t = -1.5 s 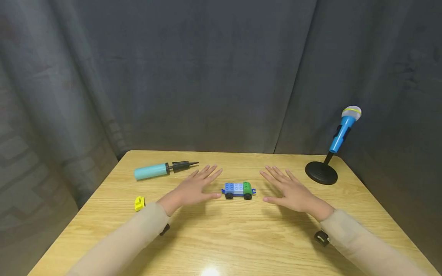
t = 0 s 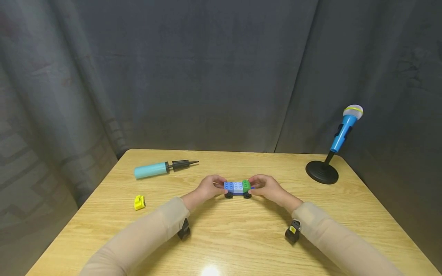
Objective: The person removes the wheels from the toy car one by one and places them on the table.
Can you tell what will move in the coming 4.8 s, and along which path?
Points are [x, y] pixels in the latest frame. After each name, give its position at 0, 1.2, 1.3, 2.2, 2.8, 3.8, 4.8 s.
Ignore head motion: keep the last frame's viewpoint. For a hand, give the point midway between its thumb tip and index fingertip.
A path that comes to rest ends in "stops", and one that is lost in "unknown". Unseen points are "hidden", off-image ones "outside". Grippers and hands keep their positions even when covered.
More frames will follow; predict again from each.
blue and green toy block car: [238, 188] [233, 183] [233, 183] [230, 173] [229, 174] [225, 176] [224, 178]
small black toy wheel: [247, 195] [243, 189] [242, 190] [239, 172] [238, 172] [241, 169] [265, 168]
small black toy wheel: [229, 195] [222, 193] [222, 194] [222, 186] [223, 187] [219, 188] [218, 191]
left hand: [229, 189] [238, 186] [237, 187] [233, 175] [235, 177] [229, 178] [227, 180]
right hand: [251, 188] [246, 181] [246, 181] [244, 179] [239, 178] [245, 175] [271, 168]

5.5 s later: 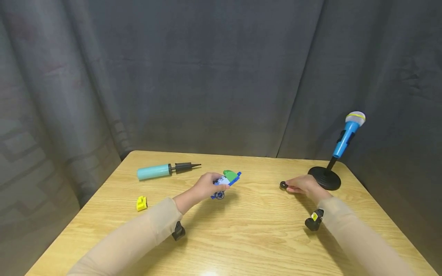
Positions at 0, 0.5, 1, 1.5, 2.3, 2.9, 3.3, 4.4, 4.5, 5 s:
small black toy wheel: [283, 185] [290, 191] stops
small black toy wheel: [220, 195] [219, 196] [220, 196] [220, 195] [224, 194] [228, 191] [229, 189] [228, 190] [229, 190] [238, 191]
right hand: [291, 186] [299, 191] [299, 192] [297, 188] [268, 187] [242, 194] [231, 196] [231, 199] [230, 199] [243, 195]

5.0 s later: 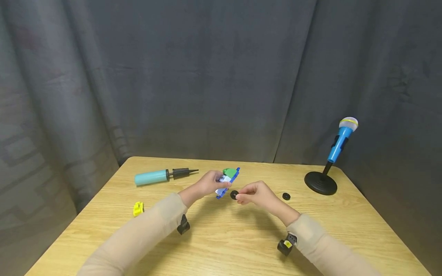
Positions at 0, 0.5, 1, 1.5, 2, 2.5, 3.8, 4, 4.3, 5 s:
small black toy wheel: [234, 195] [250, 187] [265, 189] [272, 193] [273, 194] [272, 195] [272, 195] hidden hidden hidden
left hand: [232, 185] [228, 180] [229, 183] [230, 184] [230, 185] [230, 186] [237, 189] [236, 190] [236, 188] [227, 176]
right hand: [239, 199] [257, 189] [270, 189] [279, 191] [279, 194] [280, 185] [243, 179] [241, 181] [241, 181] [243, 172]

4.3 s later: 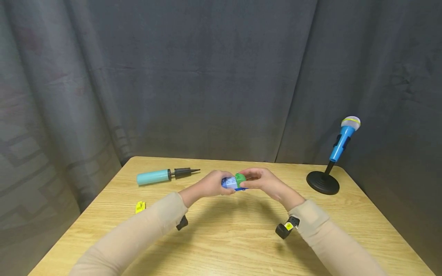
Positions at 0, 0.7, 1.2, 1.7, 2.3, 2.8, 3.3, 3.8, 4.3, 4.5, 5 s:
blue and green toy block car: [234, 182] [231, 171] [231, 177] [227, 179] [229, 189] [226, 192] [228, 192] [227, 191] [228, 190] [225, 187] [226, 186]
small black toy wheel: hidden hidden hidden [225, 169] [238, 180] [241, 191] [242, 191] [239, 190] [238, 189] [236, 184] [237, 183]
small black toy wheel: hidden hidden hidden hidden [234, 200] [224, 206] [222, 203] [218, 202] [218, 201] [217, 197] [219, 197]
left hand: [238, 187] [229, 176] [224, 173] [222, 175] [231, 179] [233, 187] [235, 187] [235, 193] [235, 193] [232, 187] [234, 187]
right hand: [242, 181] [245, 172] [241, 177] [239, 178] [242, 172] [239, 181] [241, 181] [239, 181] [243, 176] [246, 180] [237, 190]

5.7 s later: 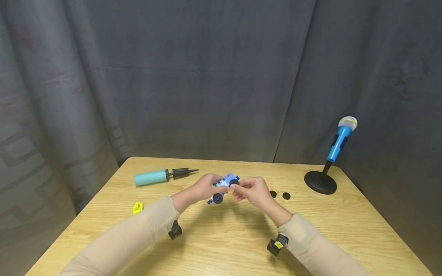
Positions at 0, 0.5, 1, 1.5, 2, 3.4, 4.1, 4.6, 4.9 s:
small black toy wheel: [233, 183] [234, 184] [241, 181] [251, 181] [258, 186] [260, 193] stops
left hand: [231, 189] [230, 188] [225, 184] [225, 185] [225, 186] [225, 187] [229, 179] stops
right hand: [235, 190] [235, 191] [245, 186] [256, 182] [264, 186] [266, 187] [243, 190] [224, 196] [222, 200]

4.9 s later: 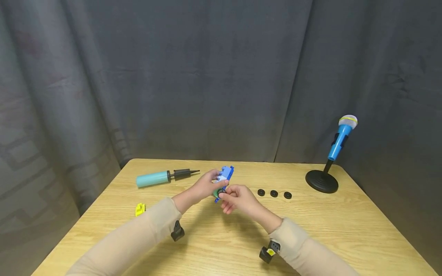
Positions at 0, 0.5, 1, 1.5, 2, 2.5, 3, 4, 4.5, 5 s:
small black toy wheel: [222, 193] [223, 193] [222, 194] [232, 191] [243, 184] [248, 188] [248, 190] stops
left hand: [229, 179] [231, 182] [231, 182] [224, 181] [225, 184] [226, 185] [228, 186] [233, 187] [232, 189] [220, 178]
right hand: [223, 200] [224, 200] [224, 203] [236, 194] [248, 184] [255, 187] [254, 190] [242, 171] [232, 180] [233, 175]

